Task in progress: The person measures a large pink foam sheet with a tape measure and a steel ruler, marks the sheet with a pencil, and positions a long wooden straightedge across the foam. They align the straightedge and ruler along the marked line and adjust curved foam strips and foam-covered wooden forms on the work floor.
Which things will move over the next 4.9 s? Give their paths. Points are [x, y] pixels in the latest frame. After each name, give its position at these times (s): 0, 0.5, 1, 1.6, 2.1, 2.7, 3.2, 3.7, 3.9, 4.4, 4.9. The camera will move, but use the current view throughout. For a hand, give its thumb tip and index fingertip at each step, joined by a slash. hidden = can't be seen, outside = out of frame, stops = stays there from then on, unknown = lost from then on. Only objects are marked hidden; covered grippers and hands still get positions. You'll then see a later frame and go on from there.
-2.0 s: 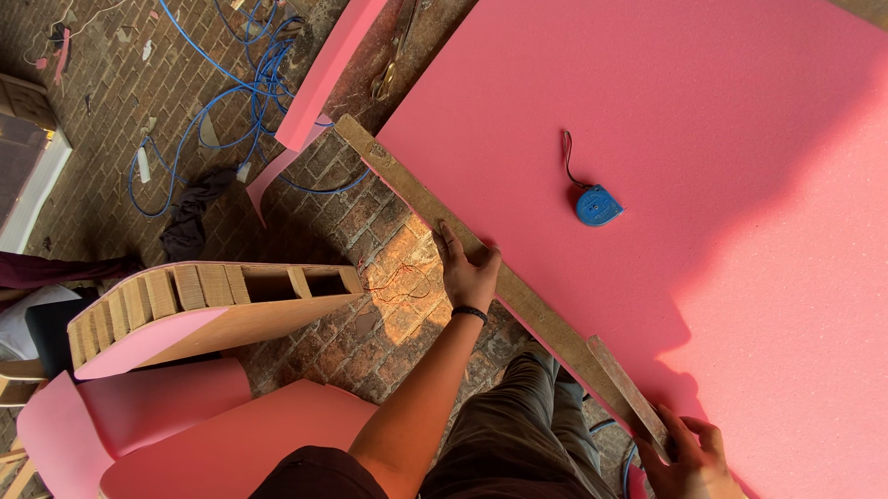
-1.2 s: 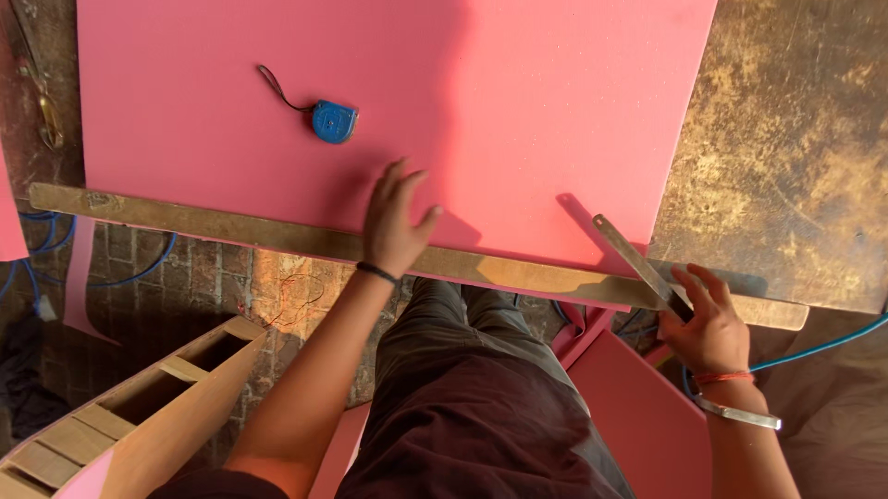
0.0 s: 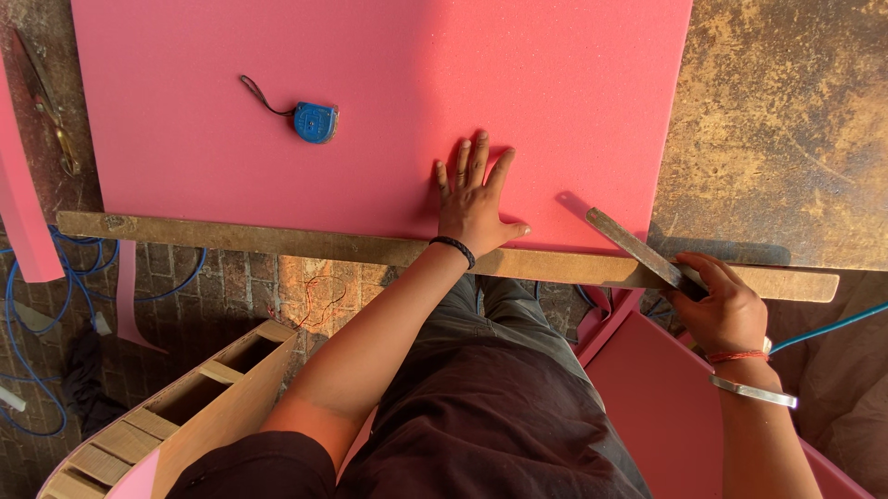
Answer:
long wooden straightedge: [451, 259] [446, 256] [440, 252] [345, 227] [329, 228] [338, 232] [397, 244] [448, 253] [457, 253] stops
steel ruler: [641, 251] [642, 251] [649, 235] [393, 235] [398, 233] [393, 234] [576, 178] [739, 286] [726, 281] [727, 277] [714, 277]
left hand: [526, 236]/[507, 145] [537, 243]/[509, 144] [509, 217]/[498, 155] [251, 197]/[192, 204] [258, 202]/[193, 214] [259, 203]/[198, 215] [341, 194]/[300, 163] [537, 234]/[524, 138] stops
right hand: [665, 289]/[681, 256] [665, 290]/[682, 257] [664, 268]/[682, 242] [419, 252]/[420, 218] [429, 252]/[435, 219] [428, 254]/[433, 219] [570, 232]/[582, 220] [681, 279]/[687, 290] [672, 277]/[682, 291] [668, 274]/[673, 286] [682, 284]/[673, 290]

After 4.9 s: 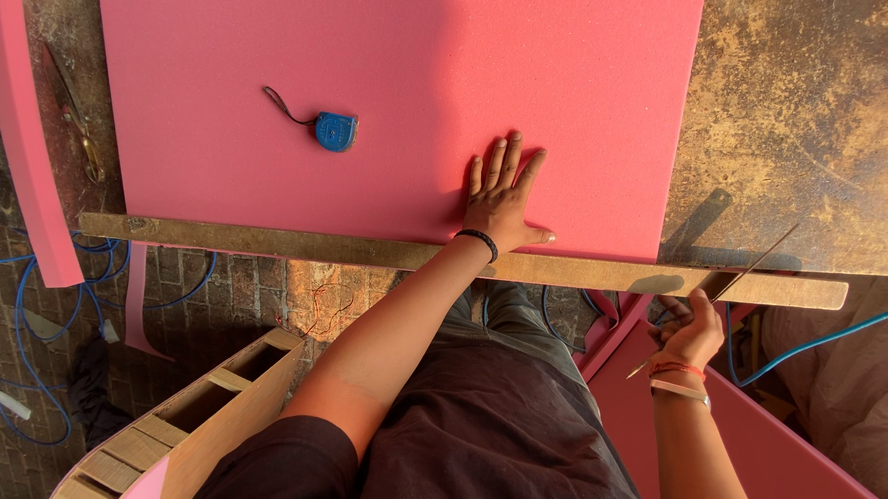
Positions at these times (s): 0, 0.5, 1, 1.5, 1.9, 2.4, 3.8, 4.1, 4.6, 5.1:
long wooden straightedge: [469, 262] [446, 251] [355, 231] [321, 234] [309, 226] [306, 224] [407, 233] [442, 239] [470, 244] [376, 226]
steel ruler: [728, 287] [655, 92] [352, 116] [257, 145] [184, 202] [197, 210] [435, 228] [582, 240] [713, 247] [396, 176]
left hand: [551, 243]/[540, 149] [428, 201]/[428, 176] [286, 228]/[211, 218] [285, 233]/[216, 224] [290, 233]/[216, 223] [290, 229]/[233, 225] [393, 232]/[305, 221] [388, 235]/[302, 222] [393, 233]/[311, 224] [302, 216]/[217, 207]
right hand: [696, 293]/[688, 300] [624, 214]/[615, 207] [409, 178]/[399, 172] [319, 191]/[307, 170] [238, 209]/[200, 187] [214, 212]/[179, 195] [467, 228]/[419, 217] [633, 250]/[592, 234] [843, 271]/[793, 250] [483, 206]/[450, 181]

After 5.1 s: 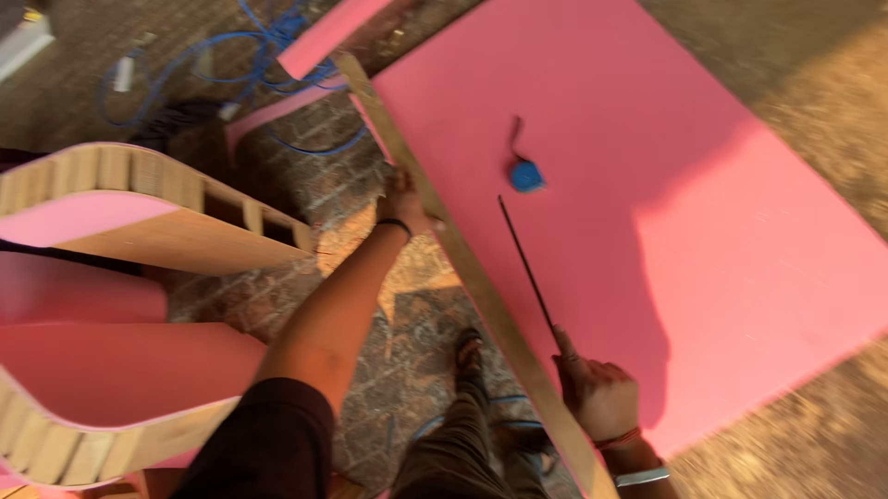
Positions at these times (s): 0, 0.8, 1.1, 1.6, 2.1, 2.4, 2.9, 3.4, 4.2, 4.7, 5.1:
long wooden straightedge: [475, 284] [466, 250] [461, 250] [475, 284] [493, 322] [503, 341] [498, 324] [492, 282] [546, 227] [583, 276] [583, 276]
steel ruler: [533, 281] [389, 115] [417, 168] [505, 315] [507, 321] [584, 451] outside [583, 389] [695, 347] [593, 304] [643, 419]
long pink foam strip: hidden hidden hidden hidden hidden hidden hidden hidden [482, 292] [455, 269] [444, 312]
left hand: [447, 227]/[415, 167] [441, 240]/[413, 181] [446, 243]/[414, 179] [444, 236]/[410, 174] [512, 343]/[478, 268] [518, 348]/[480, 267] [523, 347]/[484, 266] [528, 328]/[480, 259] [493, 292]/[489, 289] [483, 313]/[470, 290] [472, 353]/[472, 337]
right hand: [557, 361]/[560, 324] [409, 146]/[397, 113] [430, 192]/[425, 163] [531, 353]/[510, 311] [545, 375]/[528, 337] outside outside [615, 471]/[618, 461] [695, 420]/[701, 422] [608, 389]/[604, 386] [611, 492]/[612, 489]

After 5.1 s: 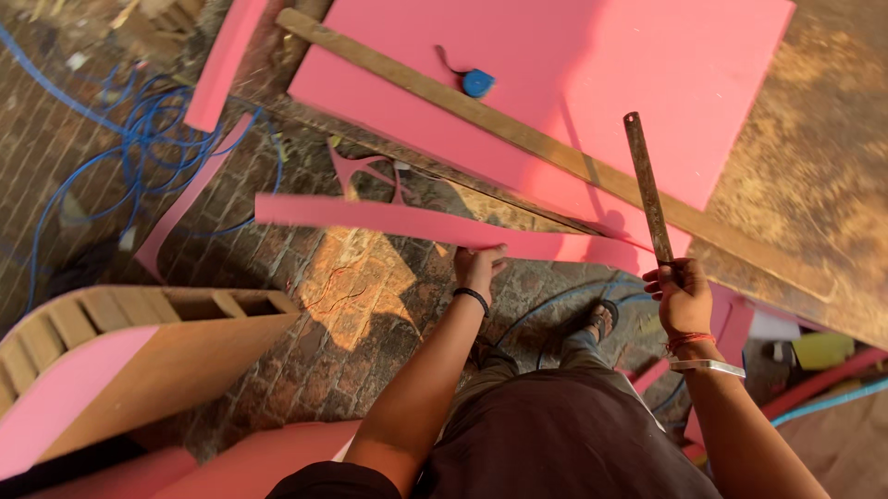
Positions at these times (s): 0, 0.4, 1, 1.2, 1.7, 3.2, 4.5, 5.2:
long wooden straightedge: [548, 150] [548, 150] [548, 150] [548, 150] [548, 150] [548, 150] outside outside
steel ruler: [649, 198] [668, 269] [674, 266] [680, 272] [602, 258] [426, 15] [615, 129] [497, 58]
blue tape measure: [477, 83] [477, 83] [477, 83] [477, 83] [477, 83] [477, 83] [477, 83] [455, 82]
long pink foam strip: [458, 231] [519, 274] [538, 266] [547, 262] [385, 178] outside outside outside
left hand: [501, 245]/[492, 237] [500, 263]/[493, 259] [494, 250]/[486, 247] [491, 248]/[484, 246] [403, 211]/[367, 192] [266, 34]/[256, 10] [411, 63]/[419, 37] [443, 142]/[471, 99]
right hand: [662, 264]/[661, 262] [716, 318]/[721, 313] [728, 283]/[731, 279] [733, 281]/[732, 278] [661, 288]/[662, 282] [425, 88]/[428, 85] [529, 171]/[538, 169] [481, 119]/[484, 117]

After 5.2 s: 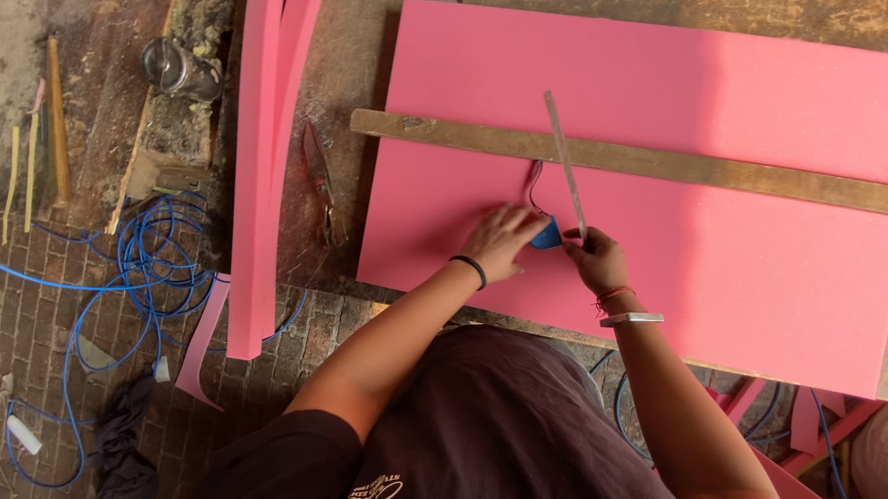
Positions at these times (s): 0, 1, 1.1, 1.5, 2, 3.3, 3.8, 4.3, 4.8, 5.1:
steel ruler: [566, 166] [409, 175] [368, 179] [364, 213] [382, 171] [457, 253] stops
blue tape measure: [545, 233] [354, 319] [356, 317] [359, 301] [371, 291] stops
left hand: [519, 266]/[544, 217] [390, 290]/[395, 296] [390, 286]/[395, 290] [393, 272]/[401, 277] [391, 274]/[399, 276] [393, 270]/[398, 271] stops
right hand: [563, 240]/[563, 234] [421, 236]/[424, 237] [404, 233]/[409, 233] [377, 252]/[381, 249] [420, 226]/[421, 231] [510, 273]/[501, 264] [512, 273]/[502, 264] [509, 271]/[502, 264] [501, 267]/[491, 260] [502, 256]/[493, 253]

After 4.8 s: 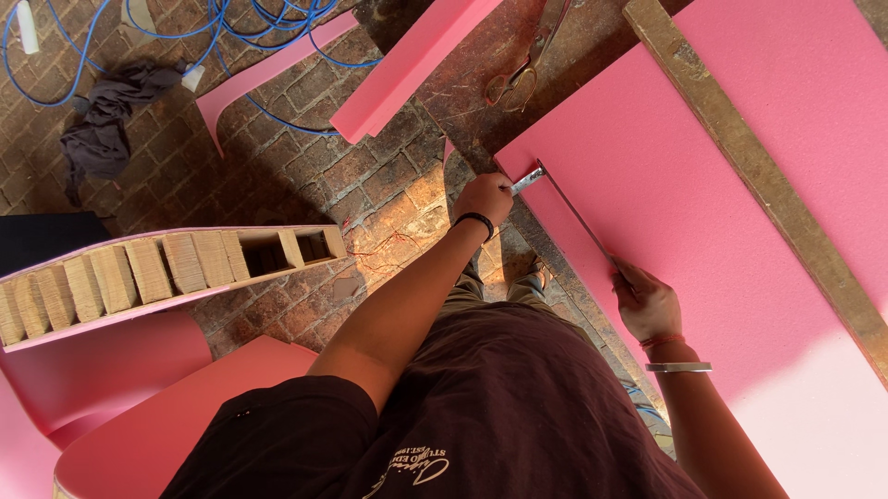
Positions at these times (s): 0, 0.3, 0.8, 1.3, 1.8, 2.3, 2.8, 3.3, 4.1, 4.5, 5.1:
steel ruler: [580, 222] [585, 219] [584, 220] [582, 219] [682, 233] [805, 476] outside [765, 465] [746, 454] stops
blue tape measure: [501, 195] [502, 195] [500, 193] [498, 193] [526, 260] [614, 417] [656, 451] [650, 416] stops
left hand: [507, 188]/[509, 191] [506, 187]/[510, 190] [506, 186]/[509, 189] [503, 184]/[508, 184] [540, 254]/[542, 252] [648, 403]/[651, 407] [685, 440]/[684, 436] [661, 415]/[657, 414] stops
right hand: [612, 272]/[608, 257] [620, 263]/[614, 253] [625, 272]/[617, 259] [630, 278]/[621, 260] [689, 297]/[678, 298] outside/[758, 494] outside outside/[768, 485] [759, 490]/[759, 471] stops

